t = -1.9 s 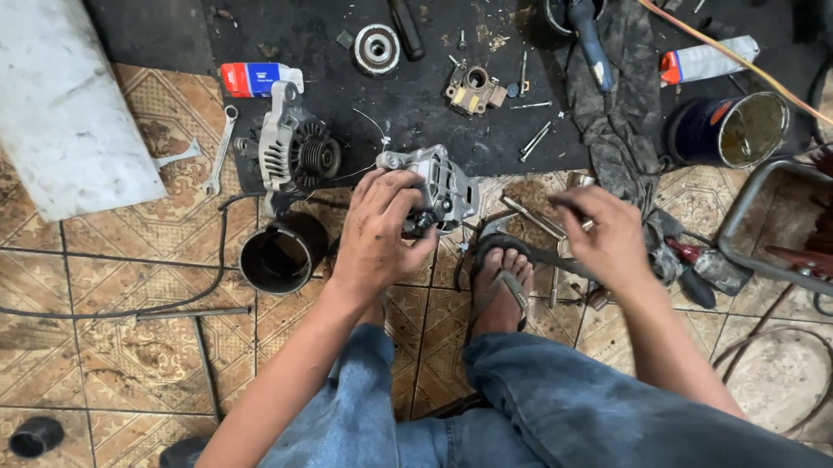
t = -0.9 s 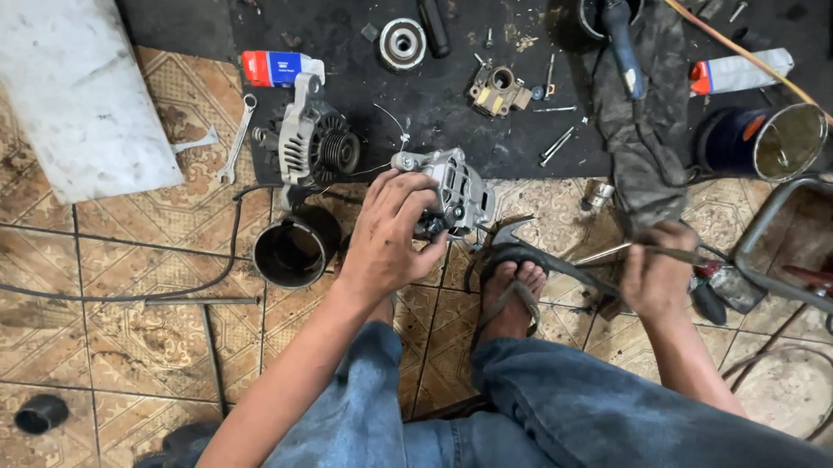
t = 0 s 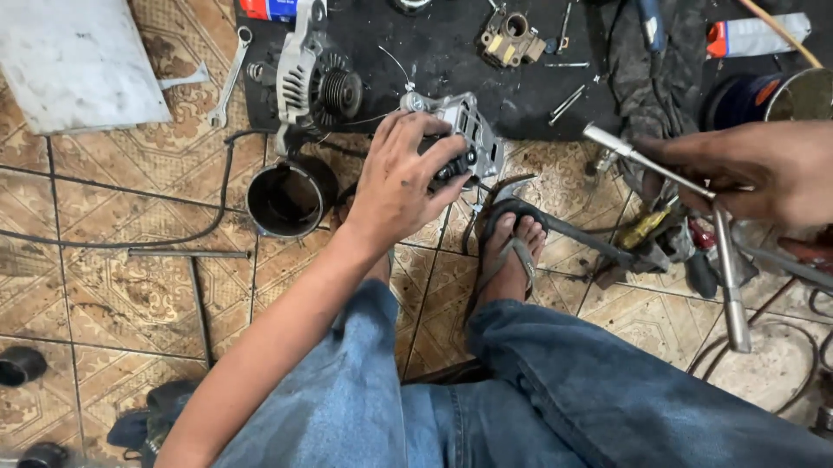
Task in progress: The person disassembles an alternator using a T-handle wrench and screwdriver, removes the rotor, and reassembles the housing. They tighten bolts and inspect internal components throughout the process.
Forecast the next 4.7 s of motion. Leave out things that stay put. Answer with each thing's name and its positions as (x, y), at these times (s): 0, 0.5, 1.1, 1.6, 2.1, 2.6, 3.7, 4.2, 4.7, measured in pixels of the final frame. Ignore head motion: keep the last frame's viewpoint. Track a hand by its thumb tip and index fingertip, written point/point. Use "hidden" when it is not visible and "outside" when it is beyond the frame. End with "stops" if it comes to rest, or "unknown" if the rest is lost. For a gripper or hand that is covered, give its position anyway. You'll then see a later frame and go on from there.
silver alternator rear housing with copper stator: (458, 140) (457, 141) (448, 139) (451, 135) (449, 135) (446, 134) (452, 143) (483, 141) hidden
Y-shaped three-way socket wrench: (715, 198) (630, 130) (568, 126) (540, 106) (549, 132) (560, 98) (608, 83) hidden hidden
left hand: (469, 175)/(463, 149) (467, 177)/(462, 149) (468, 177)/(463, 150) (465, 173)/(460, 145) (462, 173)/(459, 146) (469, 172)/(466, 143) (414, 131)/(400, 151) (485, 129)/(455, 114) unknown
right hand: (728, 209)/(646, 151) (616, 188)/(589, 156) (588, 150)/(532, 138) (623, 71)/(543, 93) (583, 146)/(555, 103) (646, 66)/(573, 63) (614, 126)/(613, 111) outside unknown

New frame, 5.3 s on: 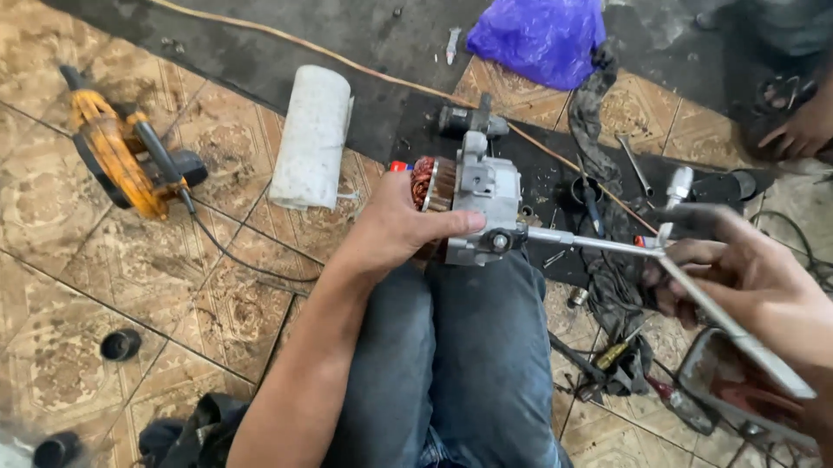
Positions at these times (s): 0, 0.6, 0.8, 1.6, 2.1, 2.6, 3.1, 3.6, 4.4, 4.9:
silver alternator rear housing with copper stator: (469, 203) (479, 203) (484, 202) (485, 203) (483, 203) (477, 209) (485, 204) (483, 221) stops
Y-shaped three-way socket wrench: (660, 252) (668, 264) (676, 264) (675, 264) (686, 257) (680, 269) (682, 265) (667, 291) (676, 300) (674, 293)
left hand: (483, 222)/(474, 203) (494, 237)/(496, 186) (500, 241)/(505, 194) (500, 237)/(503, 194) (496, 227)/(492, 202) (507, 244)/(465, 189) (524, 237)/(479, 150) (493, 188)/(481, 172) (492, 183)/(484, 169) (488, 187)/(489, 170)
right hand: (673, 288)/(657, 224) (687, 287)/(672, 290) (693, 282)/(669, 268) (693, 281)/(667, 278) (684, 268)/(673, 256) (689, 282)/(702, 238) (643, 243)/(656, 245) (628, 284)/(601, 268) (625, 298)/(605, 265) (637, 291)/(610, 286)

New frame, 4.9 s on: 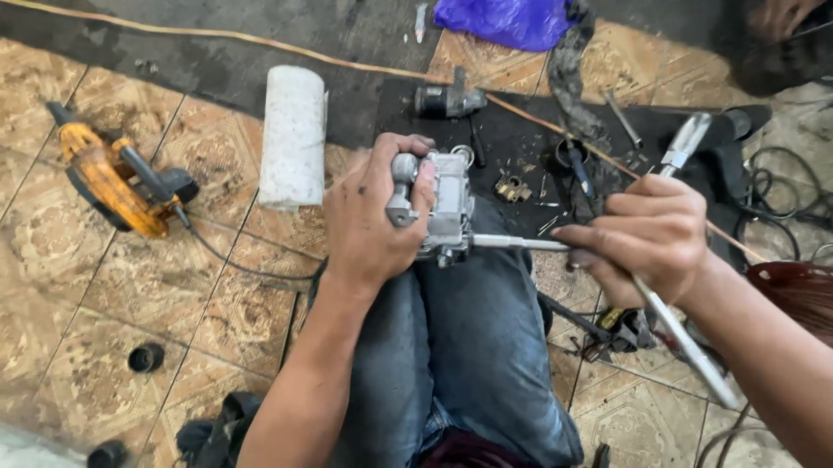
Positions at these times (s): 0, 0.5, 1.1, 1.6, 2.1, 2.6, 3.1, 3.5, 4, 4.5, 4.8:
silver alternator rear housing with copper stator: (433, 203) (432, 212) (438, 213) (442, 221) (441, 229) (441, 221) (428, 197) (419, 207) (498, 220) (489, 236) (479, 251)
Y-shaped three-way socket wrench: (614, 250) (597, 258) (613, 265) (609, 272) (602, 273) (612, 269) (622, 349) (582, 349) stops
left hand: (426, 170)/(426, 154) (429, 190)/(429, 162) (434, 187)/(434, 161) (431, 191)/(429, 179) (454, 280)/(433, 179) (440, 198)/(432, 176) (386, 157)/(390, 151) (368, 176)/(391, 165) (467, 167)/(482, 166) (452, 193)/(458, 179) (448, 206)/(443, 185)
right hand: (583, 252)/(564, 250) (572, 259)/(573, 280) (598, 256)/(579, 266) (589, 255)/(592, 277) (584, 249)/(592, 279) (599, 252)/(609, 270) (621, 371)/(622, 345) (566, 267)/(565, 269) (540, 197)/(545, 193) (615, 194)/(631, 161) (453, 262)/(443, 248)

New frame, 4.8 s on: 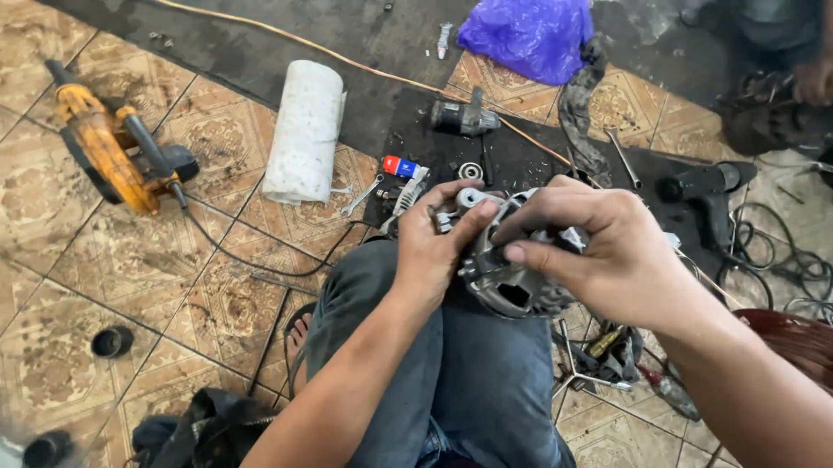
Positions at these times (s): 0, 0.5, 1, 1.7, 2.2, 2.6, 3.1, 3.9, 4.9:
silver alternator rear housing with copper stator: (514, 254) (507, 257) (513, 261) (519, 259) (511, 248) (512, 250) (523, 241) (515, 233) (531, 240)
left hand: (492, 205)/(483, 186) (456, 198)/(472, 182) (497, 255)/(457, 184) (499, 261)/(462, 190) (473, 252)/(486, 204) (500, 275)/(498, 205) (539, 271)/(524, 198) (532, 258)/(520, 196) (519, 286)/(540, 230)
right hand: (503, 256)/(495, 242) (486, 260)/(487, 202) (498, 246)/(470, 224) (497, 253)/(505, 244) (493, 260)/(497, 244) (505, 249)/(511, 242) (512, 294)/(541, 237) (530, 266)/(529, 239) (500, 307)/(550, 241)

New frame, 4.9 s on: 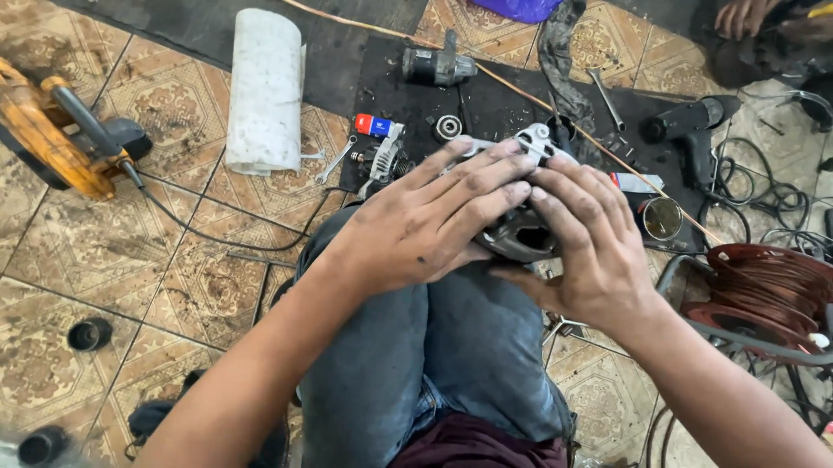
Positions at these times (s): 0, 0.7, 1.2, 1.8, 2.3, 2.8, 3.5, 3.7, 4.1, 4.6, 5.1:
silver alternator rear housing with copper stator: (521, 195) (511, 191) (535, 195) (606, 148) (599, 95) (470, 73) (393, 94) (394, 116) stops
alternator front housing with rotor and pulley: (385, 160) (385, 160) (385, 160) (385, 160) (385, 160) (385, 160) (390, 162) (402, 161) (437, 167) (473, 178) (466, 169)
left hand: (509, 246)/(529, 184) (495, 225)/(518, 175) (488, 255)/(510, 132) (611, 226)/(560, 86) (625, 44)/(603, 60) (391, 94)/(400, 85) (367, 170)/(386, 142) (377, 183)/(393, 142) (416, 183)/(431, 147) (454, 192)/(467, 155) (450, 190)/(461, 152)
right hand: (490, 270)/(540, 195) (503, 260)/(524, 187) (528, 266)/(538, 195) (757, 190)/(627, 99) (646, 150)/(649, 39) (498, 77)/(486, 63) (409, 85)/(406, 64) (428, 100)/(443, 80) (451, 166)/(455, 163) (492, 173)/(486, 194) (489, 187)/(493, 170)

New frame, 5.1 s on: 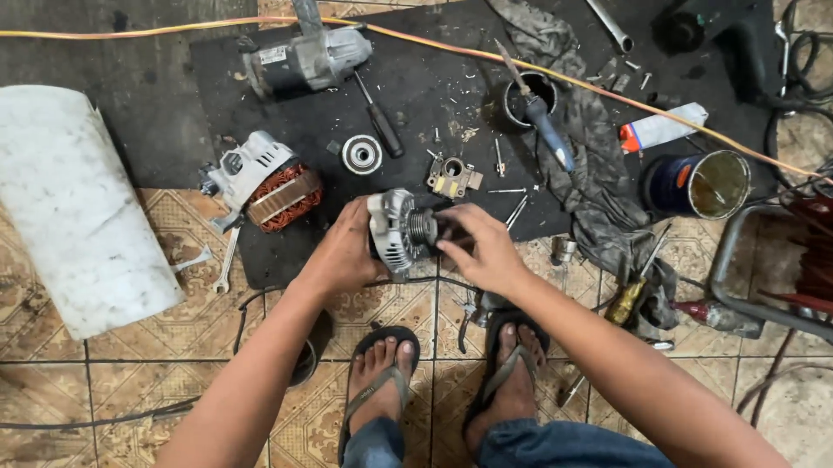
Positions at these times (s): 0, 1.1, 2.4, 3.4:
short chrome socket: (562, 251) (562, 251) (437, 212) (435, 221)
left hand: (382, 277)/(380, 205) (386, 270)/(376, 196) (377, 270)/(372, 195) (394, 253)/(388, 198)
right hand: (439, 243)/(437, 216) (434, 222)/(440, 213) (435, 227)/(433, 210) (725, 54)/(788, 8)

